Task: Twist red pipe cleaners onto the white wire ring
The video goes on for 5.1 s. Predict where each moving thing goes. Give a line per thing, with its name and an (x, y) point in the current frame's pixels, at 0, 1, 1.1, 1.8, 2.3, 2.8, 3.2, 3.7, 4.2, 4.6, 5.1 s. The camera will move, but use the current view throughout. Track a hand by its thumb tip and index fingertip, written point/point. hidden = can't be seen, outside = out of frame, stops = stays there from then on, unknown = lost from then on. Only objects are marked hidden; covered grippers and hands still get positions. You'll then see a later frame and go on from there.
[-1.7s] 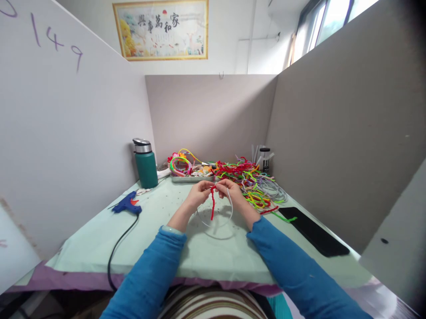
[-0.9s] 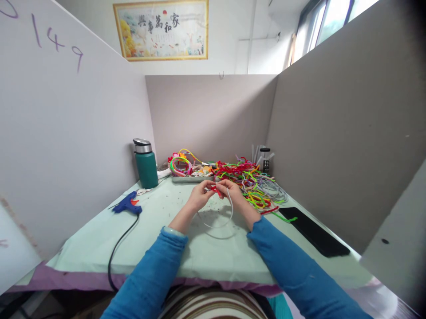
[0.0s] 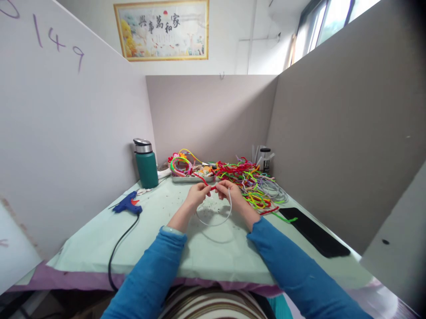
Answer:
white wire ring: (214, 206) (214, 204) (215, 203) (217, 203) (218, 205) (215, 200) (213, 199) (213, 196) (207, 191) (203, 187) (205, 192)
red pipe cleaner: (207, 183) (209, 181) (210, 181) (210, 181) (214, 188) (214, 192) stops
left hand: (213, 186)/(209, 193) (211, 187)/(209, 189) (211, 189)/(212, 188) (210, 189)/(216, 184) (212, 189)/(215, 187) (210, 188)/(213, 187) (211, 188)/(213, 187) (214, 189)/(210, 188) (214, 191)/(213, 186) (214, 191)/(216, 185) (215, 190)/(219, 183)

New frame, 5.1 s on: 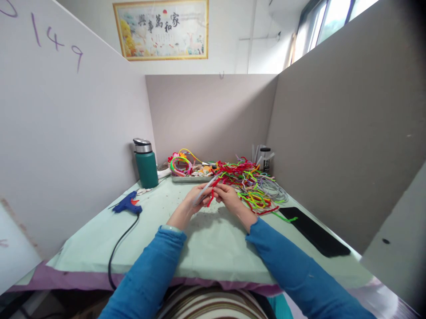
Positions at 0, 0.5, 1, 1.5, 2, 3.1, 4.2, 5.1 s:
white wire ring: (205, 191) (216, 196) (219, 205) (219, 205) (216, 203) (217, 208) (216, 204) (217, 205)
red pipe cleaner: (214, 191) (215, 190) (217, 188) (212, 183) (208, 184) (210, 189) (211, 185) (215, 189)
left hand: (215, 190)/(218, 183) (215, 191)/(218, 184) (214, 190)/(217, 186) (212, 188)/(214, 195) (214, 187)/(213, 192) (211, 190)/(209, 195) (211, 190)/(213, 188) (212, 190)/(214, 190)

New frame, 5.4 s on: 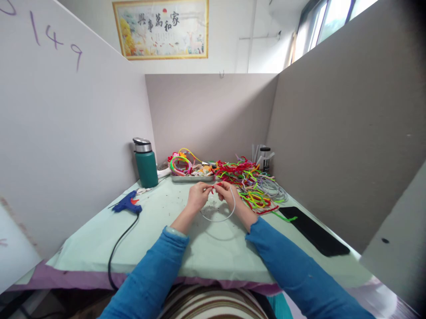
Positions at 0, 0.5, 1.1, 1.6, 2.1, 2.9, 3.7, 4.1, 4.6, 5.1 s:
white wire ring: (218, 204) (216, 202) (215, 196) (215, 197) (215, 199) (211, 194) (207, 191) (207, 191) (216, 195) (218, 199)

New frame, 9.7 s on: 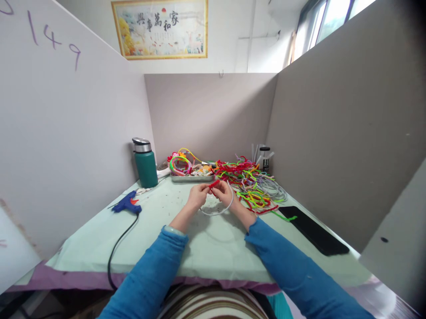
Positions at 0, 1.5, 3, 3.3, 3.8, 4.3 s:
white wire ring: (216, 199) (216, 203) (209, 194) (213, 196) (216, 203) (217, 205)
right hand: (213, 189)/(214, 188) (212, 191)/(215, 196) (213, 190)/(214, 194) (213, 189)/(214, 192) stops

